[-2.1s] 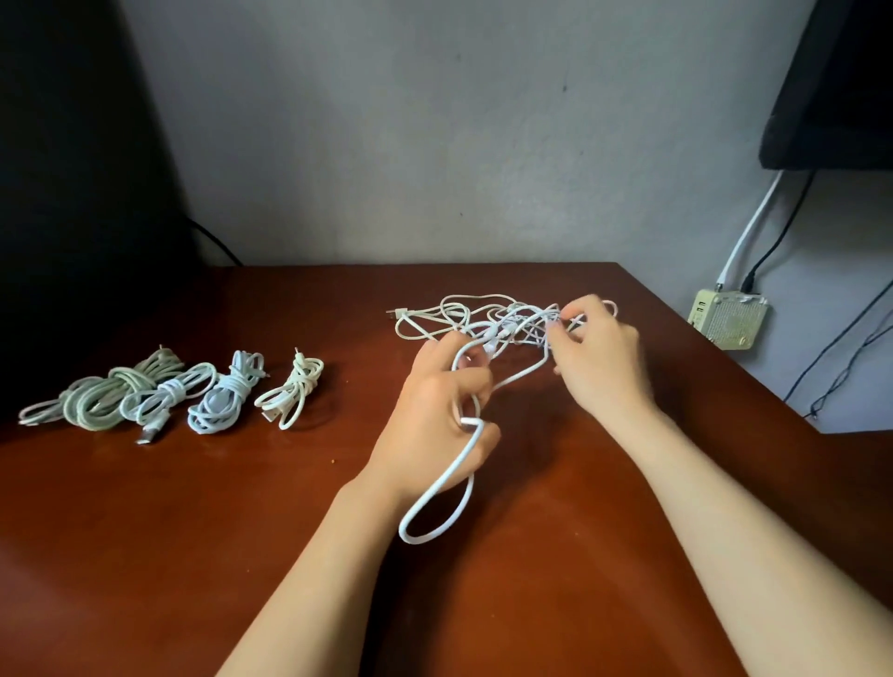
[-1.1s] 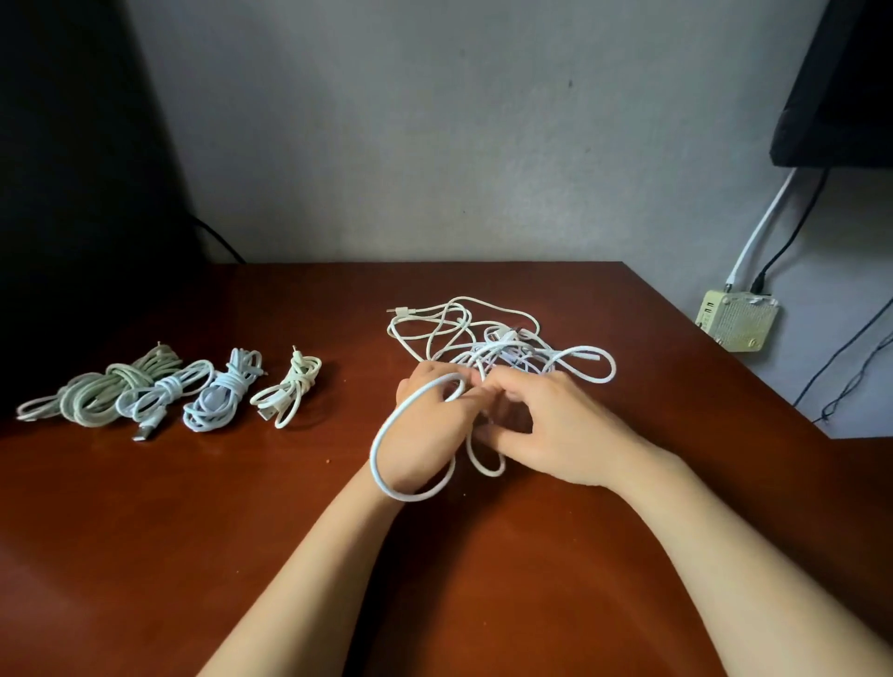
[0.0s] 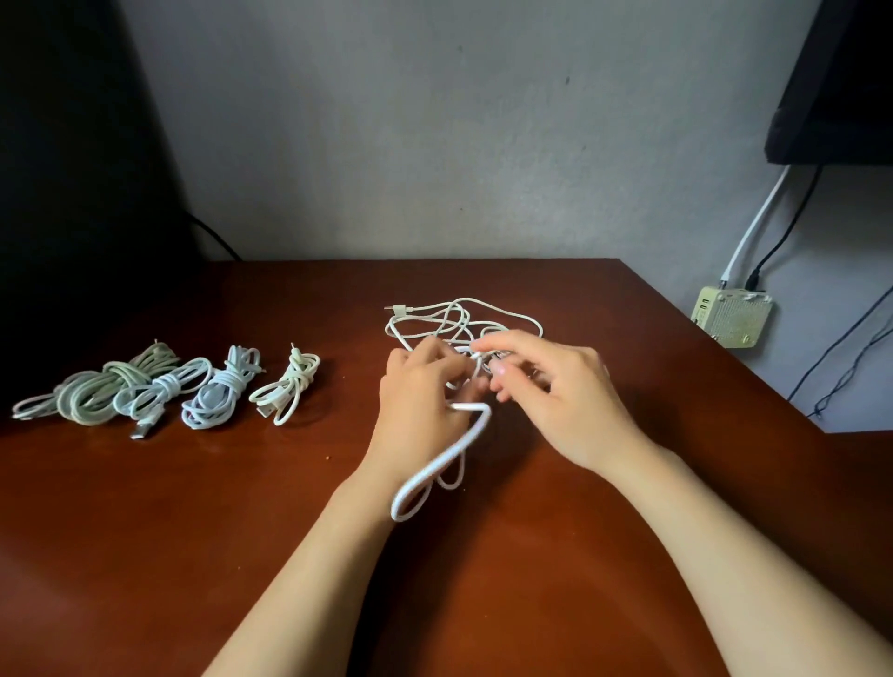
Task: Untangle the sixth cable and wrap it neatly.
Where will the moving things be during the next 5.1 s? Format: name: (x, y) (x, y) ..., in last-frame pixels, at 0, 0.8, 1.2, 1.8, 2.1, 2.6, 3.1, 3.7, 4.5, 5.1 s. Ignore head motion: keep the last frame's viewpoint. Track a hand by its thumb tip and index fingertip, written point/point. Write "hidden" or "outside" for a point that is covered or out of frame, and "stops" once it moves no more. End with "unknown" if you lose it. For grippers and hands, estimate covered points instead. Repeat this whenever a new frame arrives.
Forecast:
thick white charging cable: (469, 410) (484, 432) (451, 395) (400, 370) (394, 366) (392, 347) (402, 351) (435, 374) (503, 360) (505, 326)
tangle of thin white cables: (467, 338) (516, 352) (542, 365) (518, 352) (547, 368) (544, 310) stops
left hand: (485, 375)/(484, 391) (522, 387)/(521, 387) (475, 327)/(481, 327) (399, 305)/(428, 315) (395, 312)/(421, 327) (368, 296)/(397, 311) (383, 310)/(410, 328) (449, 323)/(466, 348) (486, 388)/(452, 407) (497, 356)/(501, 312)
right hand: (494, 363)/(468, 351) (552, 308)/(545, 304) (613, 304)/(609, 300) (482, 395)/(474, 359) (474, 409)/(473, 368) (502, 329)/(510, 308) (525, 275)/(500, 288) (475, 356)/(477, 361) (605, 280)/(613, 308) (507, 312)/(531, 323)

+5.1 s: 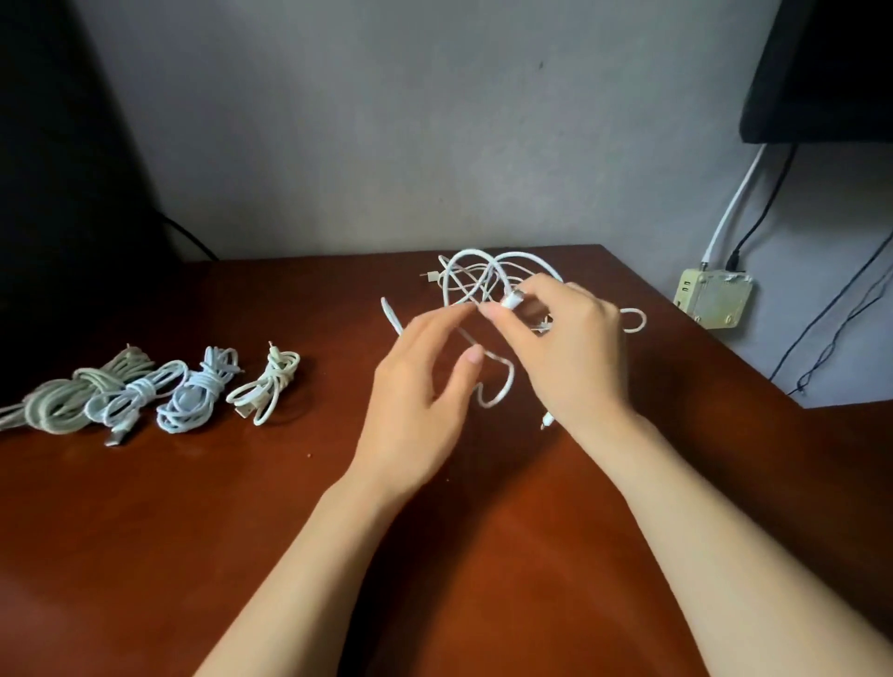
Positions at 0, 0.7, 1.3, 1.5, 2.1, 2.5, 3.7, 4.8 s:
thick white charging cable: (481, 314) (463, 323) (422, 349) (432, 342) (406, 357) (396, 343) (418, 335) (438, 341)
left hand: (474, 345)/(476, 301) (467, 342)/(471, 331) (410, 310)/(442, 304) (388, 297)/(430, 325) (326, 286)/(378, 319) (314, 289)/(364, 319) (320, 294)/(353, 314) (360, 327)/(378, 296)
right hand: (483, 300)/(508, 310) (457, 352)/(455, 345) (453, 326)/(422, 314) (490, 304)/(473, 299) (446, 377)/(412, 356) (389, 392)/(405, 410) (448, 392)/(449, 407) (472, 323)/(468, 343)

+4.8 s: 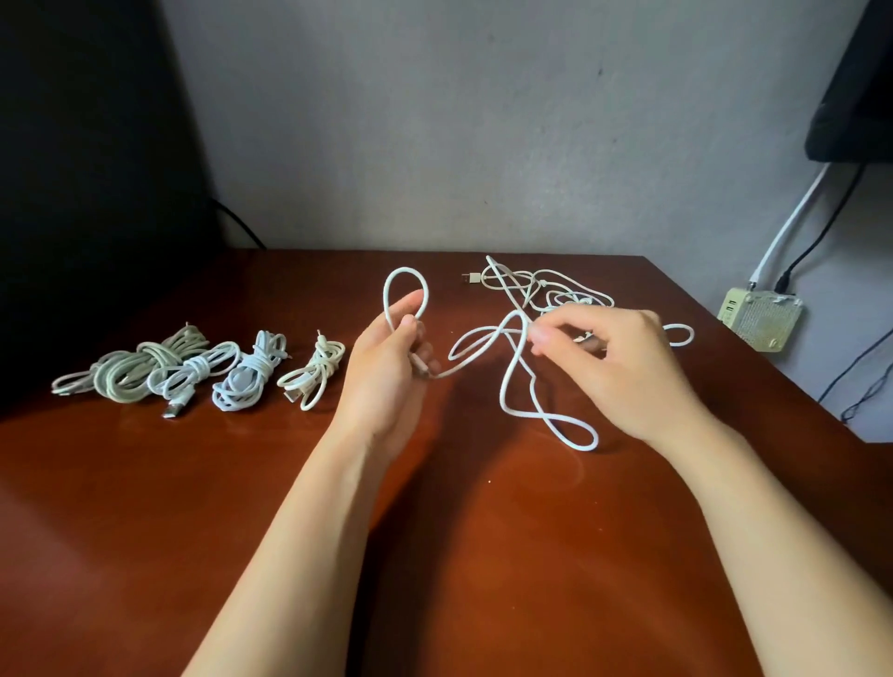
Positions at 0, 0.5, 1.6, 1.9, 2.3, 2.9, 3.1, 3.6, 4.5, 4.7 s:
thick white charging cable: (491, 342) (509, 356) (518, 363) (518, 371) (496, 371) (392, 348) (395, 352) (405, 340) (497, 367) (496, 366)
left hand: (411, 323)/(431, 293) (472, 345)/(508, 331) (549, 363)/(546, 386) (544, 399)/(545, 398) (499, 365)/(529, 363) (376, 316)/(379, 279) (376, 312)/(384, 280) (390, 334)/(404, 292) (551, 394)/(544, 382) (519, 403)/(536, 368)
right hand: (533, 326)/(524, 346) (522, 305)/(530, 358) (495, 328)/(512, 335) (494, 354)/(510, 365) (490, 323)/(515, 356) (449, 439)/(428, 386) (456, 436)/(443, 409) (466, 364)/(458, 367) (517, 315)/(502, 330) (523, 313)/(507, 307)

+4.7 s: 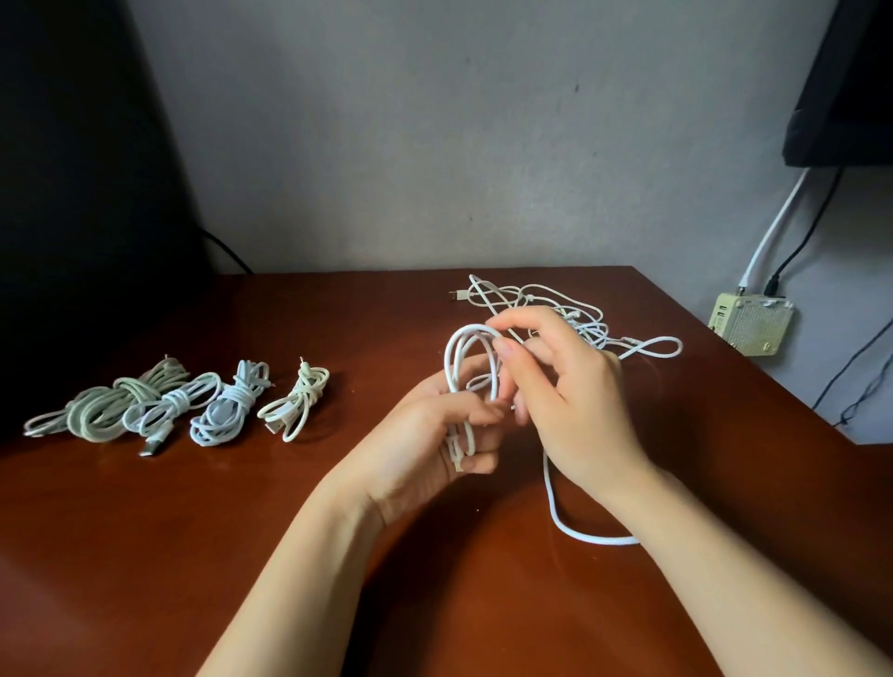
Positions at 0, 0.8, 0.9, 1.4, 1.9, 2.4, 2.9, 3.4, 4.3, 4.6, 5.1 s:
thick white charging cable: (477, 391) (454, 376) (438, 367) (450, 392) (421, 396) (388, 378) (369, 368) (395, 375) (448, 385) (459, 388) (466, 395)
left hand: (502, 429)/(519, 391) (462, 367)/(477, 379) (437, 358)/(456, 368) (484, 350)/(483, 365) (384, 317)/(434, 340) (320, 314)/(374, 323) (299, 315)/(355, 313) (395, 346)/(394, 323) (452, 341)/(477, 357) (479, 345)/(496, 369) (518, 403)/(530, 401)
right hand: (502, 335)/(486, 330) (501, 352)/(498, 345) (481, 368)/(478, 349) (461, 383)/(462, 398) (441, 412)/(424, 374) (432, 449)/(454, 443) (497, 354)/(486, 379) (519, 328)/(509, 351) (525, 321)/(519, 348) (516, 326)/(513, 357) (491, 346)/(491, 378)

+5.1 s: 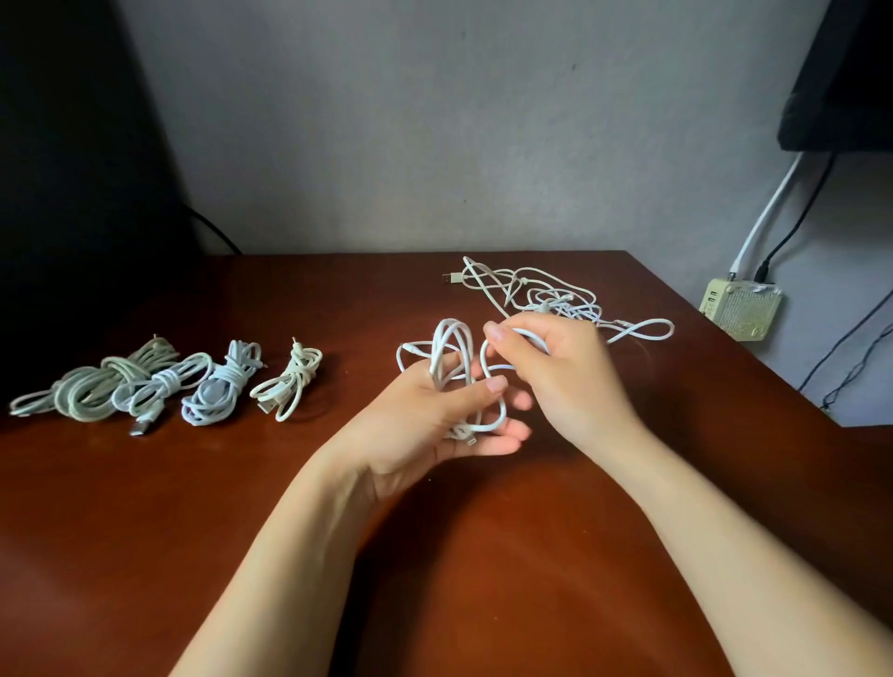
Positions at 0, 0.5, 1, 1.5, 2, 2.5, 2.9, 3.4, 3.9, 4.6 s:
thick white charging cable: (460, 374) (448, 364) (454, 372) (388, 368) (459, 384) (458, 378) (455, 378) (426, 357) (483, 390) (454, 376)
left hand: (512, 382)/(524, 380) (493, 363)/(485, 357) (451, 297)/(509, 364) (345, 296)/(385, 330) (484, 345)/(521, 381) (479, 326)/(510, 363) (475, 330)/(511, 375) (375, 281)/(465, 352) (481, 322)/(523, 421) (453, 323)/(510, 365)
right hand: (485, 325)/(485, 357) (493, 313)/(489, 340) (480, 335)/(478, 351) (476, 353)/(489, 374) (480, 342)/(489, 355) (477, 336)/(493, 365) (471, 340)/(496, 371) (502, 321)/(510, 355) (480, 321)/(498, 365) (461, 351)/(469, 366)

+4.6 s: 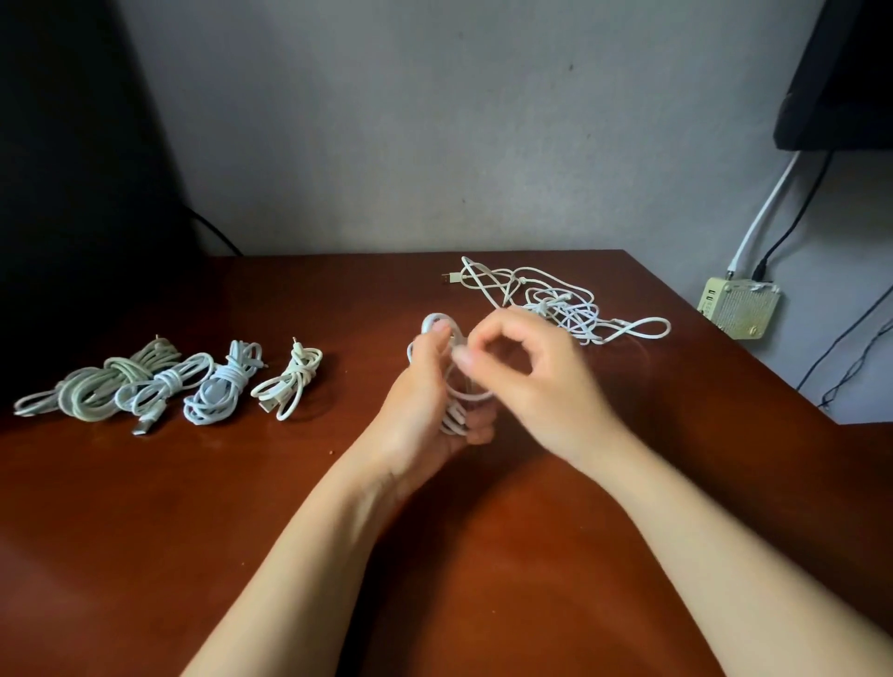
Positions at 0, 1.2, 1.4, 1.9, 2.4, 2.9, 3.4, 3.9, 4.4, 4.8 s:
thick white charging cable: (452, 374) (377, 360) (371, 355) (393, 354) (457, 383) (476, 409) (450, 382) (429, 376) (442, 390) (453, 389)
left hand: (451, 322)/(507, 363) (348, 303)/(411, 319) (344, 298)/(405, 316) (384, 307)/(426, 337) (471, 355)/(473, 397) (506, 350)/(517, 438) (454, 320)/(479, 398) (393, 294)/(473, 386) (440, 315)/(481, 419) (444, 309)/(506, 421)
right hand: (458, 350)/(466, 364) (435, 401)/(466, 409) (436, 397)/(481, 407) (467, 378)/(518, 377) (467, 373)/(508, 377) (480, 378)/(471, 372) (474, 373)/(476, 357) (523, 295)/(518, 334) (497, 306)/(498, 319) (525, 305)/(541, 338)

